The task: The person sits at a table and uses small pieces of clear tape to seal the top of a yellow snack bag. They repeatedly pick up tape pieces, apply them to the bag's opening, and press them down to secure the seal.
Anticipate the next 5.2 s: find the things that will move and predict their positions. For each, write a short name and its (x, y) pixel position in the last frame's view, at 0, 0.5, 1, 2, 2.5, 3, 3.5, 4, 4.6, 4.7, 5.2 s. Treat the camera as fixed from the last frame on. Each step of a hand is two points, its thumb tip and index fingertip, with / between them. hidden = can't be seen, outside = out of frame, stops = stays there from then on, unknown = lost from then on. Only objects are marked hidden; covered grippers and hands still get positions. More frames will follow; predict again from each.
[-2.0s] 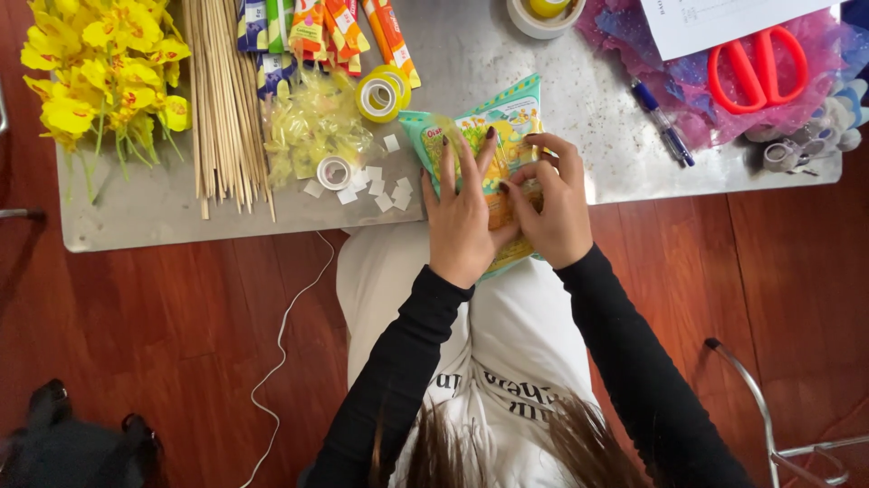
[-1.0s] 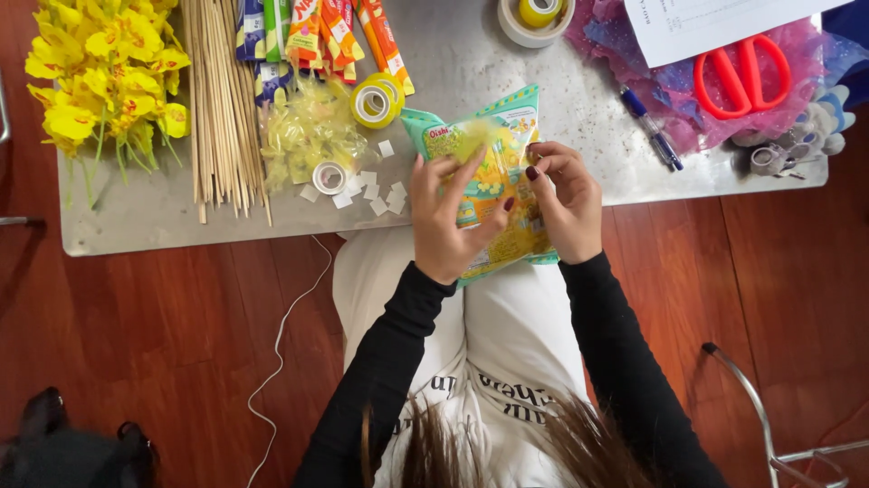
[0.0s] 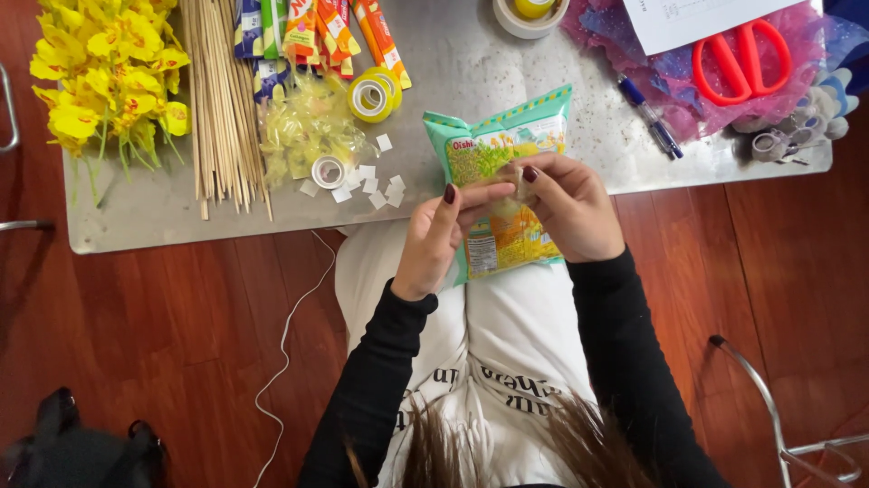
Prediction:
yellow and teal snack bag: (505, 187) (505, 183) (463, 133) (460, 125) stops
piece of clear yellowish tape: (516, 187) (489, 140) (460, 105) (445, 115) (444, 116) (446, 116) (445, 117) (448, 108) (463, 81) stops
left hand: (451, 181)/(507, 179) (520, 235)/(492, 151) (500, 183)/(472, 115) (500, 190)/(456, 115) (502, 193)/(456, 114) (501, 189)/(458, 118) (504, 194)/(454, 116) (509, 196)/(460, 112) (506, 184)/(476, 89) (502, 181)/(475, 91) (493, 179)/(475, 91)
right hand: (527, 173)/(514, 166) (518, 231)/(521, 170) (523, 137)/(523, 106) (488, 162)/(493, 147) (487, 166)/(490, 156) (487, 161)/(487, 158) (485, 165)/(488, 159) (497, 160)/(497, 141) (489, 164)/(490, 160) stops

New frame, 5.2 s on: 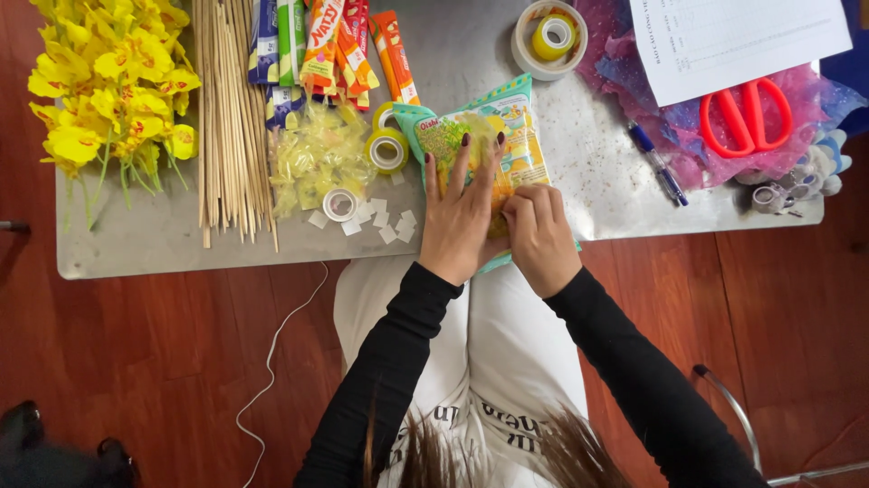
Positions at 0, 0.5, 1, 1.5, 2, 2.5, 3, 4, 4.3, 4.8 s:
left hand: (508, 225)/(500, 144) (514, 232)/(497, 144) (518, 230)/(496, 142) (511, 236)/(498, 146) (506, 231)/(498, 145) (509, 234)/(495, 146) (514, 242)/(493, 147) stops

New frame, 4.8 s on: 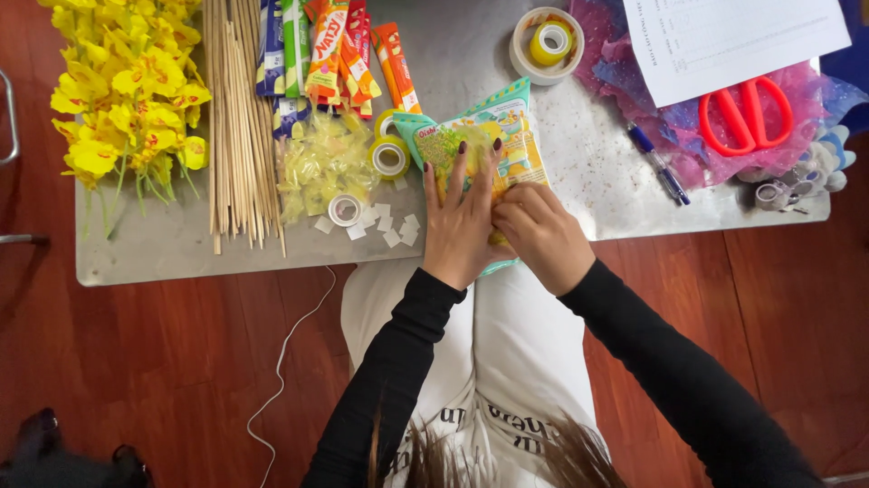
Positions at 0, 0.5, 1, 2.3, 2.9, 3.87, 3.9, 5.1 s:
right hand: (493, 216)/(496, 211) (500, 214)/(501, 216) (509, 212)/(503, 207) (505, 212)/(504, 203) (506, 206)/(503, 185) (517, 201)/(520, 192) (518, 201)/(520, 192) (520, 200)/(525, 201)

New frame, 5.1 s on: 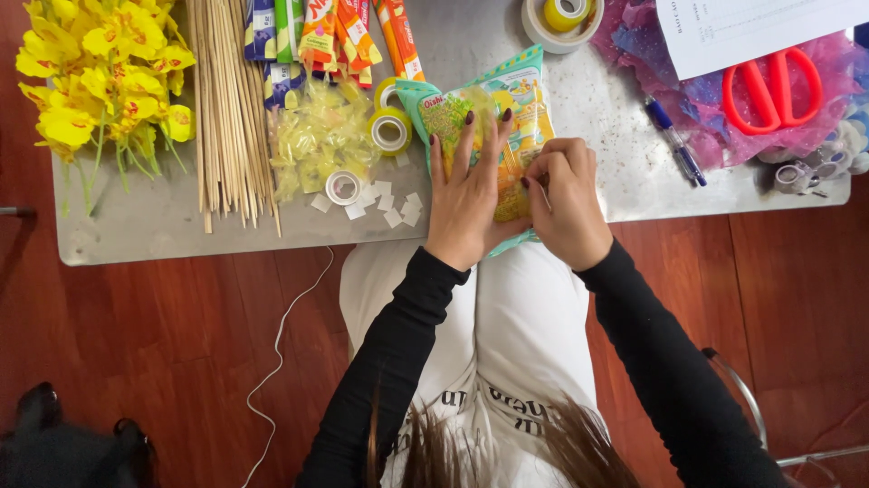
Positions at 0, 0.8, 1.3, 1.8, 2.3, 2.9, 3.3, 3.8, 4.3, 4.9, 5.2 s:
piece of clear yellowish tape: (485, 103) (485, 103) (483, 103) (484, 104) (483, 105) (483, 105) (482, 104) (481, 105) (478, 106) (506, 101) (538, 147)
left hand: (529, 216)/(501, 118) (534, 219)/(503, 117) (532, 220)/(503, 119) (527, 221)/(502, 118) (534, 220)/(501, 120) (534, 224)/(499, 120) (533, 228)/(495, 119) (489, 202)/(500, 117) (537, 231)/(496, 116) (547, 222)/(514, 123) (524, 205)/(525, 163)
right hand: (530, 180)/(536, 180) (525, 178)/(532, 171) (524, 185)/(523, 173) (515, 182)/(519, 176) (514, 192)/(511, 174) (525, 186)/(520, 181) (534, 189)/(529, 182) (523, 191)/(535, 199) (557, 192)/(553, 195) (589, 179)/(580, 180) (591, 180)/(585, 172)

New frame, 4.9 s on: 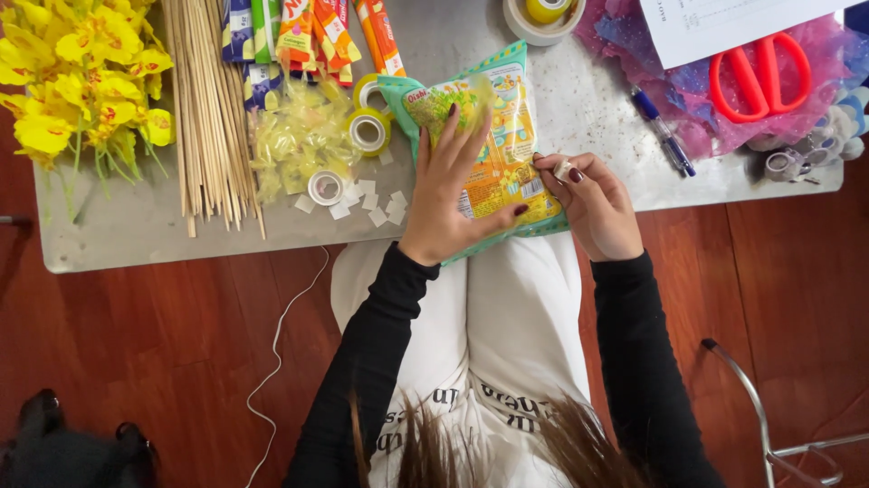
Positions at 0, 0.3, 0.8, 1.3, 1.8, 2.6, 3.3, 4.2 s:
piece of clear yellowish tape: (481, 95) (513, 140) (529, 206) (539, 245) (526, 277) (509, 136) (476, 113) (534, 163)
left hand: (527, 217)/(490, 117) (500, 201)/(501, 157) (463, 217)/(515, 213) (480, 253)/(524, 248) (476, 263)/(517, 276) (518, 218)/(513, 152) (508, 221)/(495, 133) (515, 219)/(526, 175)
right hand: (572, 172)/(563, 173) (574, 173)/(568, 165) (568, 200)/(568, 187) (569, 239)/(573, 234) (532, 268)/(523, 267) (520, 198)/(525, 190) (520, 188)/(522, 190) (570, 198)/(583, 165)

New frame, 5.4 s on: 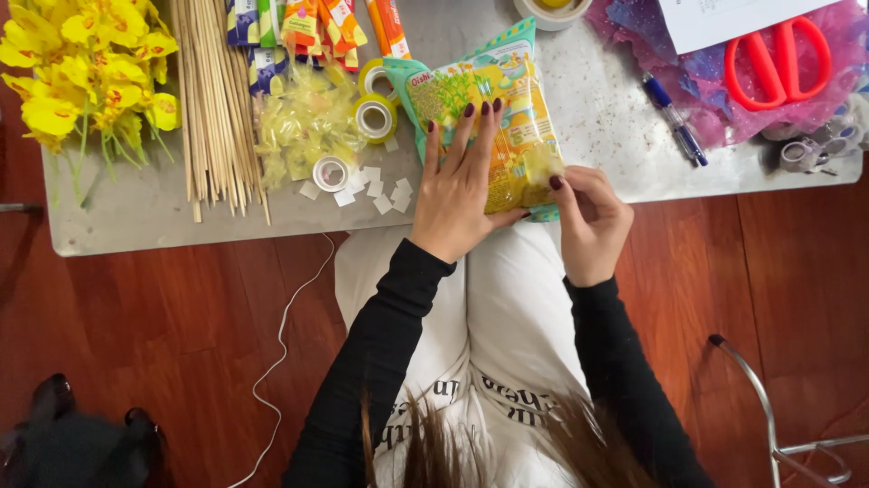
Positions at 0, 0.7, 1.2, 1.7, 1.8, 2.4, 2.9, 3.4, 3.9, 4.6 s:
piece of clear yellowish tape: (546, 174) (510, 176) (514, 175) (541, 171) (515, 181) (526, 176) (542, 177) (564, 176) (548, 183) (517, 187)
left hand: (522, 212)/(490, 111) (520, 192)/(490, 110) (506, 190)/(494, 108) (519, 213)/(485, 108) (520, 211)/(488, 109) (518, 215)/(488, 109) (515, 212)/(487, 108) (516, 214)/(486, 109) (515, 217)/(486, 110) (519, 209)/(487, 110)
right hand: (554, 179)/(555, 176) (523, 194)/(513, 190) (513, 198)/(511, 197) (545, 197)/(542, 204) (521, 204)/(520, 207) (536, 200)/(527, 204) (556, 205)/(556, 212) (575, 194)/(582, 200) (559, 197)/(566, 205) (520, 209)/(517, 214)

